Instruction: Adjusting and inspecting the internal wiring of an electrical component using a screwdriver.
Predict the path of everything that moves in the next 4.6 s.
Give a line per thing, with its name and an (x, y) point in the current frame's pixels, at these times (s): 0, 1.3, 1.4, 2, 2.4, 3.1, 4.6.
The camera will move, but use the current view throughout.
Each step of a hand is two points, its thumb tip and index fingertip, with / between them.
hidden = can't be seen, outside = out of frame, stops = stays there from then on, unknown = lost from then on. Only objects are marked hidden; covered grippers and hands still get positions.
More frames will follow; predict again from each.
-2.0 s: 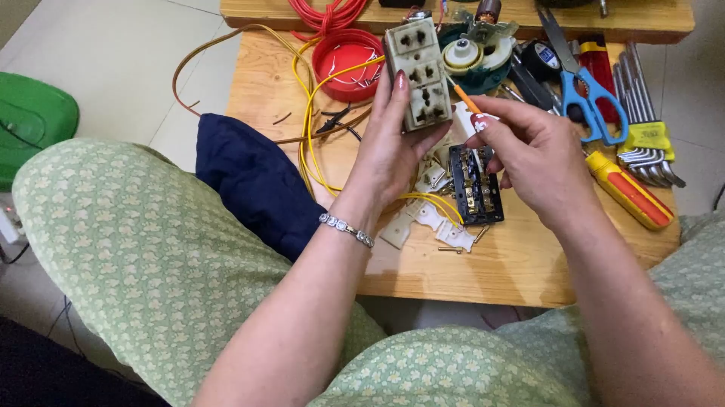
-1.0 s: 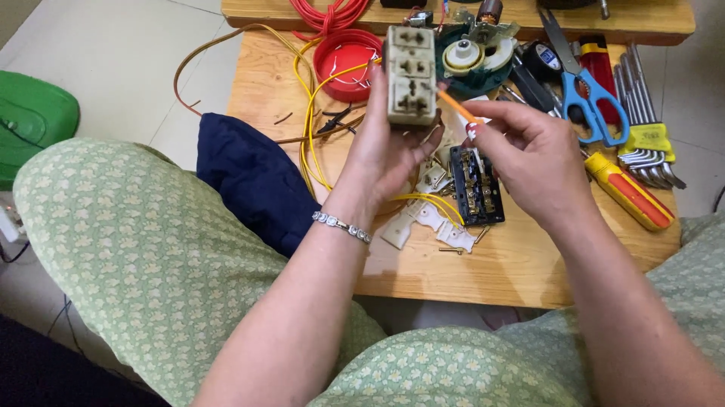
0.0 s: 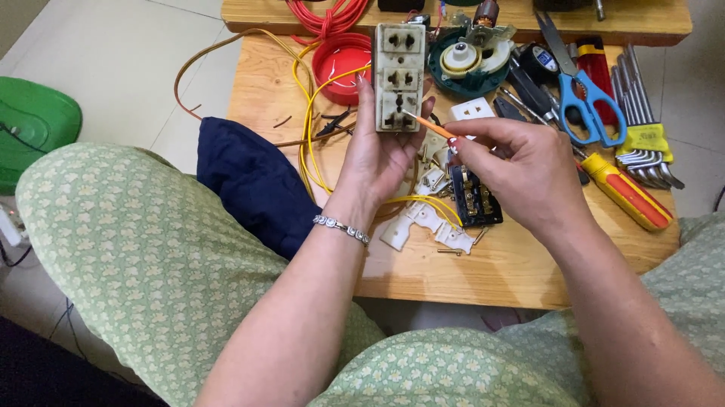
beige and black three-outlet socket: (399, 78) (432, 102) (414, 90) (409, 87) (439, 92) stops
small orange screwdriver: (436, 129) (437, 143) (443, 139) (439, 131) (444, 131) stops
left hand: (358, 83)/(405, 79) (400, 88)/(409, 103) (389, 79)/(399, 92) (372, 89)/(407, 90) (393, 86)/(423, 87) (403, 86)/(430, 106) (401, 87)/(428, 101)
right hand: (464, 148)/(452, 128) (470, 161)/(454, 150) (478, 155)/(459, 145) (463, 147)/(453, 128) (466, 147)/(462, 131) stops

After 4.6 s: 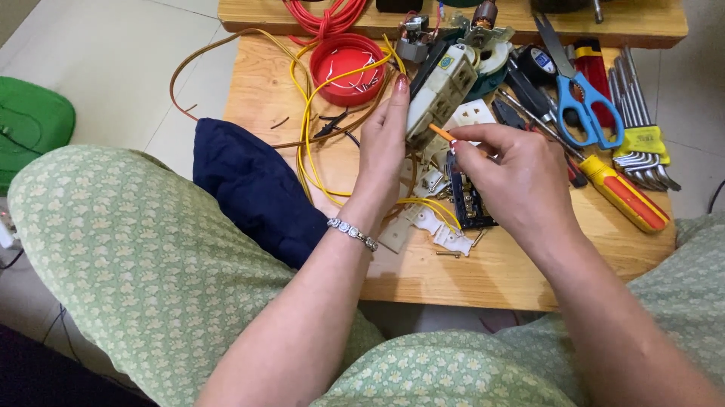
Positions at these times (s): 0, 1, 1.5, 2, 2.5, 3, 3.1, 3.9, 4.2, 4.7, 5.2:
beige and black three-outlet socket: (439, 94) (435, 94) (437, 96) (437, 95) (437, 97) (436, 97) (436, 97) (438, 97) (443, 99) (444, 111) (445, 114)
left hand: (399, 88)/(426, 102) (392, 91)/(416, 96) (397, 89)/(424, 112) (401, 86)/(414, 102) (403, 90)/(416, 107) (405, 89)/(421, 109) (405, 88)/(421, 109) (403, 87)/(422, 111) (412, 88)/(428, 112) (413, 89)/(423, 112) (410, 95)/(428, 124)
right hand: (465, 149)/(458, 134) (464, 150)/(458, 134) (464, 151)/(459, 137) (468, 154)/(455, 138) (465, 155)/(456, 140) (465, 155)/(456, 141) (464, 156)/(455, 141) (465, 156)/(456, 143) (464, 157)/(455, 142) (473, 155)/(458, 144) (473, 156)/(462, 149)

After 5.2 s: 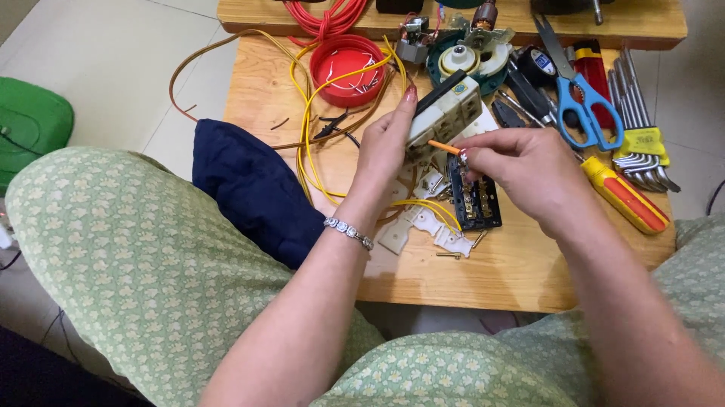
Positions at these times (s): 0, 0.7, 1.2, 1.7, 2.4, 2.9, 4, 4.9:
small orange screwdriver: (446, 147) (444, 148) (444, 148) (443, 146) (445, 148) (446, 143) (444, 143) (460, 132)
left hand: (408, 96)/(426, 125) (406, 95)/(426, 128) (413, 96)/(420, 115) (416, 91)/(424, 112) (418, 94)/(426, 120) (414, 98)/(426, 127) (419, 98)/(424, 124) (418, 101)/(439, 110)
right hand: (472, 157)/(461, 150) (467, 157)/(458, 150) (464, 161)/(454, 148) (466, 162)/(454, 150) (469, 165)/(459, 155) (464, 159)/(456, 147) (468, 161)/(459, 148) (481, 146)/(472, 135)

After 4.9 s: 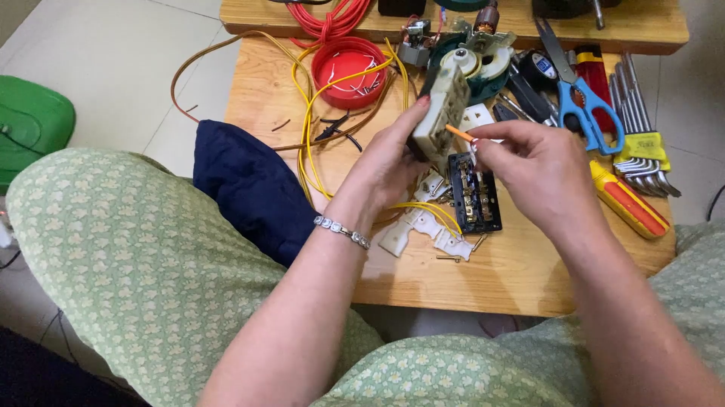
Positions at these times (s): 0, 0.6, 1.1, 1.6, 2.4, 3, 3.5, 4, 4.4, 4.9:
beige and black three-outlet socket: (439, 112) (388, 80) (383, 89) (385, 97) (390, 100) (395, 104) (383, 83) (393, 92) stops
small orange screwdriver: (461, 133) (446, 128) (442, 124) (437, 124) (447, 126) (451, 116) (437, 118) (440, 124) stops
left hand: (420, 103)/(440, 112) (394, 90)/(399, 81) (394, 84)/(405, 87) (393, 88)/(410, 90) (404, 82)/(400, 104) (413, 91)/(408, 110) (377, 78)/(404, 75) (386, 87)/(414, 85) (384, 82)/(411, 76) (385, 83)/(406, 88)
right hand: (482, 148)/(474, 137) (469, 147)/(459, 129) (466, 141)/(456, 132) (450, 151)/(436, 142) (460, 150)/(443, 147) (461, 143)/(436, 136) (455, 146)/(437, 141) (451, 149)/(434, 141) (458, 150)/(449, 133) (452, 152)/(434, 142)

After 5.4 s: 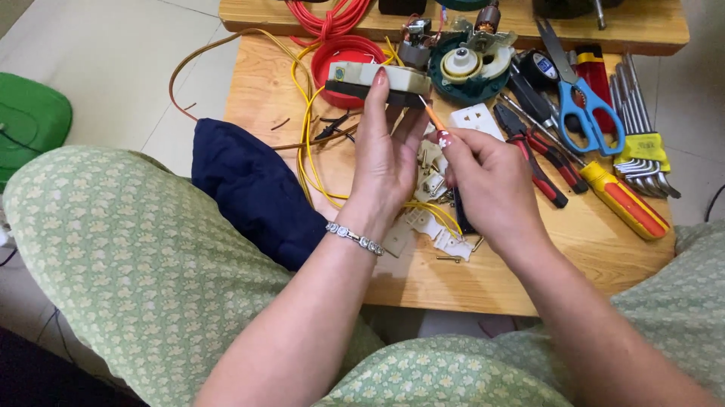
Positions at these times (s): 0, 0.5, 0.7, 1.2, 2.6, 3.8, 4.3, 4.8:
beige and black three-outlet socket: (378, 85) (392, 85) (394, 85) (400, 82) (397, 93) (388, 88) stops
small orange screwdriver: (434, 119) (448, 116) (450, 116) (458, 115) (455, 123) (439, 116) (439, 115) (446, 118)
left hand: (379, 83)/(397, 75) (389, 83)/(412, 77) (392, 82)/(413, 75) (398, 76)/(419, 73) (397, 74)/(419, 89) (371, 78)/(413, 86) (391, 79)/(414, 73) (404, 81)/(426, 86)
right hand: (450, 143)/(434, 144) (467, 139)/(455, 131) (474, 138)/(460, 133) (481, 133)/(469, 138) (472, 144)/(457, 144) (455, 137)/(446, 133) (450, 138)/(431, 155) (455, 139)/(436, 149)

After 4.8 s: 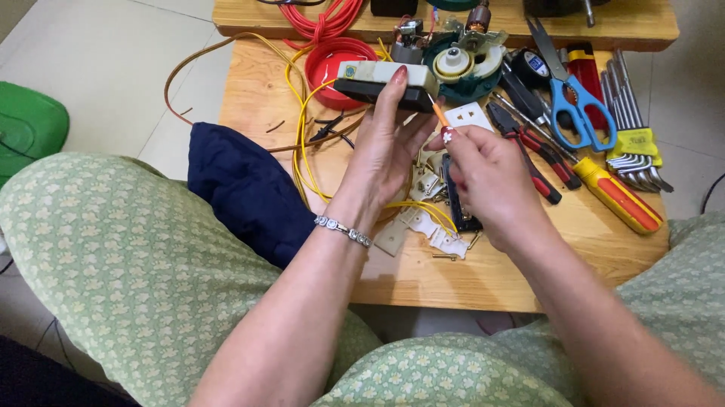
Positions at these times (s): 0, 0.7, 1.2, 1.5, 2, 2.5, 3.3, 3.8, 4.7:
beige and black three-outlet socket: (385, 86) (400, 95) (405, 93) (380, 80) (379, 80) (383, 76) (390, 96) (395, 85) (402, 75)
small orange screwdriver: (441, 116) (465, 124) (472, 121) (434, 108) (431, 109) (437, 110) (449, 126) (457, 130) (462, 114)
left hand: (398, 80)/(421, 85) (414, 87)/(433, 98) (417, 91)/(437, 93) (383, 76)/(404, 67) (375, 74)/(394, 62) (390, 70)/(419, 73) (407, 93)/(419, 97) (413, 94)/(419, 92) (360, 78)/(417, 79)
right hand: (450, 137)/(432, 147) (485, 137)/(467, 159) (495, 129)/(478, 157) (448, 134)/(442, 158) (448, 130)/(443, 149) (449, 134)/(431, 149) (468, 145)/(451, 169) (475, 142)/(461, 171) (473, 142)/(465, 122)

